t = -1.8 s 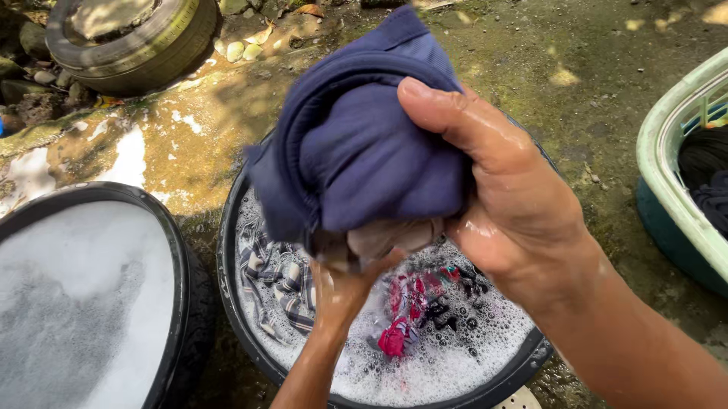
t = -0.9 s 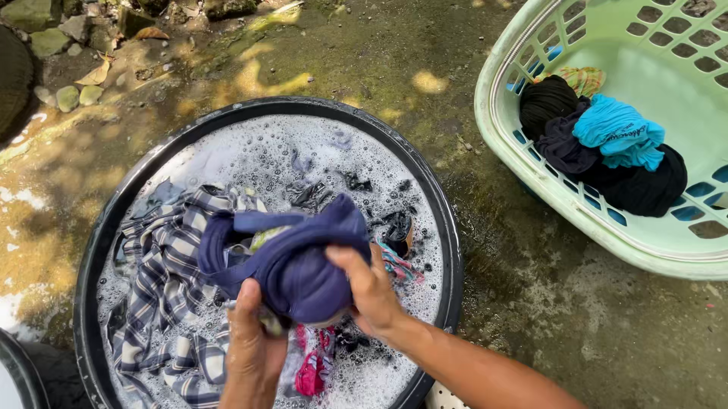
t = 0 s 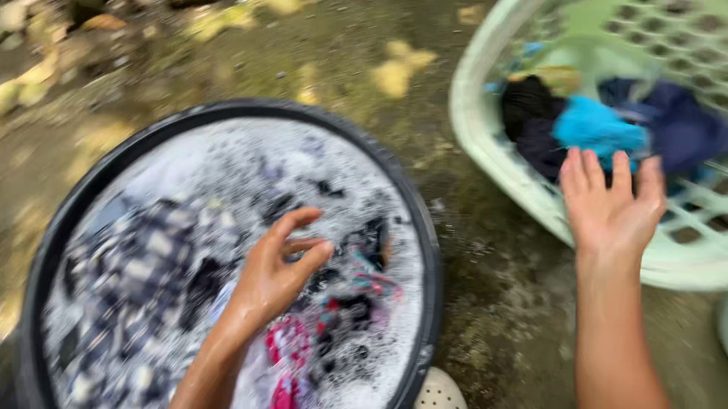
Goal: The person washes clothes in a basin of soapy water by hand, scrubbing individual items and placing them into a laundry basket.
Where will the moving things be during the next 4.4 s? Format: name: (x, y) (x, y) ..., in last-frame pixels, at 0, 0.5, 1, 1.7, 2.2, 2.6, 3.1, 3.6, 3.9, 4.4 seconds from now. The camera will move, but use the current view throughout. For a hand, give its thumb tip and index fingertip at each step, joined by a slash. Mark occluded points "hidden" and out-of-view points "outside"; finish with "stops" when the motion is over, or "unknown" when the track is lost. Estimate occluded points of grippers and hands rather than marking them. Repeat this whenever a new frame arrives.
pink and lavender patterned garment: (288, 354) (320, 353) (290, 317) (323, 194) (352, 232) (310, 245) (324, 233) stops
white garment: hidden hidden hidden outside (254, 321) (241, 312) (169, 297) (240, 314) (286, 250) (294, 233)
left hand: (334, 247)/(319, 209) (347, 386)/(308, 319) (268, 348)/(261, 331) outside (301, 361)/(265, 348) (309, 335)/(297, 326) outside (183, 325)/(208, 305) (267, 335)/(250, 293) (274, 291)/(275, 284)
right hand: (673, 161)/(623, 147) (334, 339)/(279, 287) (323, 299)/(325, 275) (358, 144)/(357, 124) (272, 307)/(239, 282) (326, 234)/(322, 220) (235, 268)/(244, 263) (230, 261)/(239, 248) (286, 322)/(287, 278) (306, 272)/(320, 261)

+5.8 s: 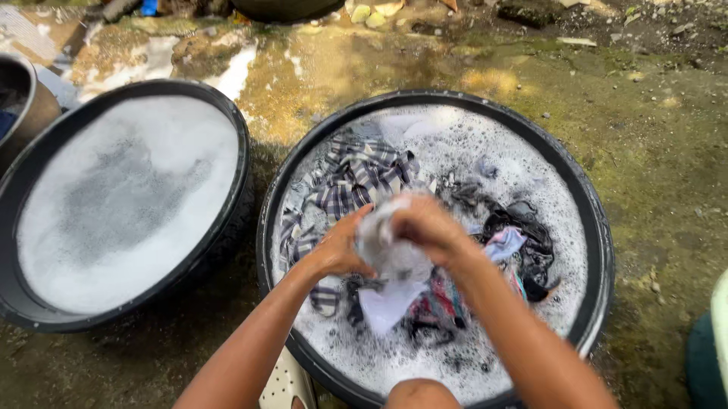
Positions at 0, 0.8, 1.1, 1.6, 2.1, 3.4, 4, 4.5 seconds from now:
white garment: (392, 248) (456, 201) (399, 221) (428, 239) (403, 278) hidden hidden hidden
blue-grey striped underwear: hidden hidden hidden hidden hidden hidden (473, 236) (497, 205)
left hand: (372, 277)/(367, 207) (427, 234)/(419, 179) (385, 176)/(413, 181) (458, 284)/(456, 272) (441, 326)/(442, 319) (345, 292)/(346, 282) (382, 261)/(376, 248) (453, 196)/(447, 192)
right hand: (391, 232)/(388, 219) (514, 173)/(488, 157) (387, 238)/(406, 222) (409, 206)/(401, 217) (381, 282)/(383, 273) (454, 225)/(460, 214) (459, 255)/(459, 232) (518, 217)/(541, 183)

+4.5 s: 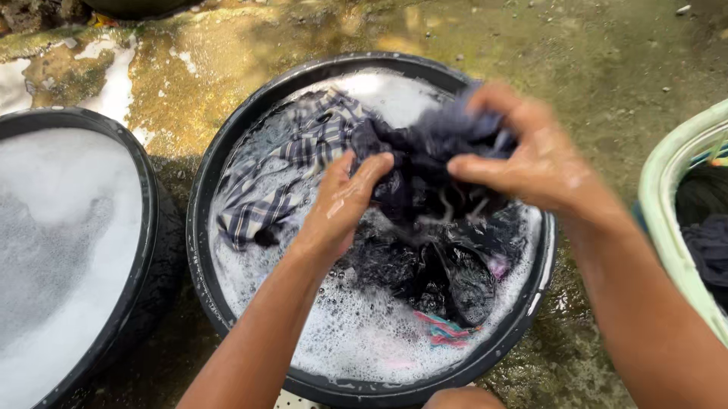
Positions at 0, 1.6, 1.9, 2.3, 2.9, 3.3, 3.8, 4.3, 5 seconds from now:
blue-grey striped underwear: (432, 159) (422, 167) (391, 215) (391, 229) (408, 167) (379, 230) (397, 183) (406, 201) (354, 244)
left hand: (388, 161)/(384, 159) (321, 142)/(320, 118) (368, 267)/(362, 254) (368, 237)/(365, 227) (369, 151)/(379, 104) (374, 277)/(374, 256) (379, 227)/(352, 178) (389, 209)/(376, 174) (355, 230)/(333, 225)
right hand: (453, 166)/(466, 127) (526, 179)/(540, 157) (430, 269)/(431, 258) (438, 250)/(443, 242) (383, 208)/(401, 133) (400, 279)/(401, 262) (412, 177)/(413, 156) (456, 166)/(415, 170) (394, 202)/(382, 217)

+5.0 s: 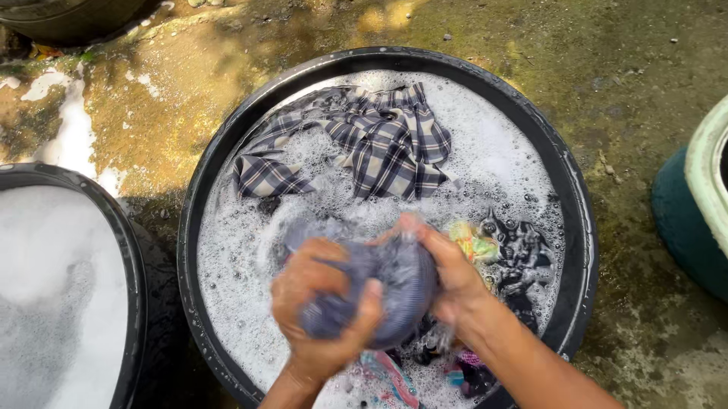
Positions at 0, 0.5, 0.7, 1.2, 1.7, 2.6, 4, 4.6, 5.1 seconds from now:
blue-grey striped underwear: (370, 286) (385, 349) (390, 349) (726, 204) hidden hidden hidden hidden hidden
black jeans with tan patch: (430, 341) (430, 341) (430, 341) (430, 341) (417, 326) (380, 285) (402, 301) (396, 227) (411, 241)
left hand: (370, 280)/(343, 281) outside/(453, 399) outside/(451, 391) (475, 291)/(449, 237) (385, 299)/(375, 277) (237, 275)/(237, 241) (202, 247)/(216, 149) (372, 277)/(375, 241) (393, 242)/(386, 205)
right hand: (404, 224)/(393, 241) (362, 329)/(359, 317) (365, 315)/(373, 309) outside/(677, 225) (497, 284)/(486, 269) (509, 274)/(502, 244) (569, 218)/(591, 195) (406, 290)/(408, 259) (434, 241)/(437, 223)

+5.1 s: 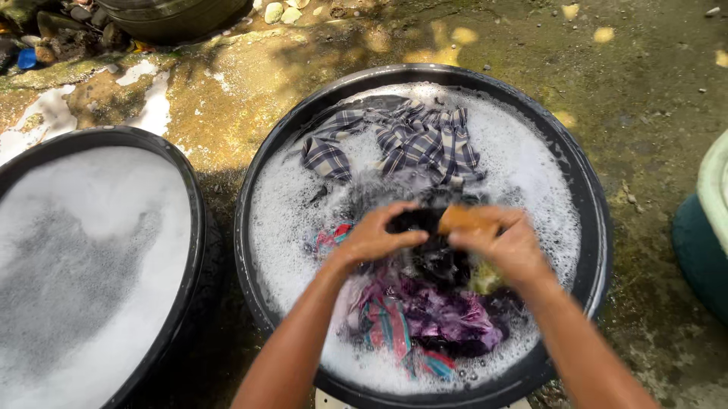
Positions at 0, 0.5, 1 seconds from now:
black jeans with tan patch: (432, 239) (520, 168) (428, 241)
left hand: (415, 243)/(411, 212) (337, 101)/(360, 129) (415, 263)/(404, 251)
right hand: (454, 239)/(457, 224) (703, 144)/(720, 85) (444, 262)/(444, 244)

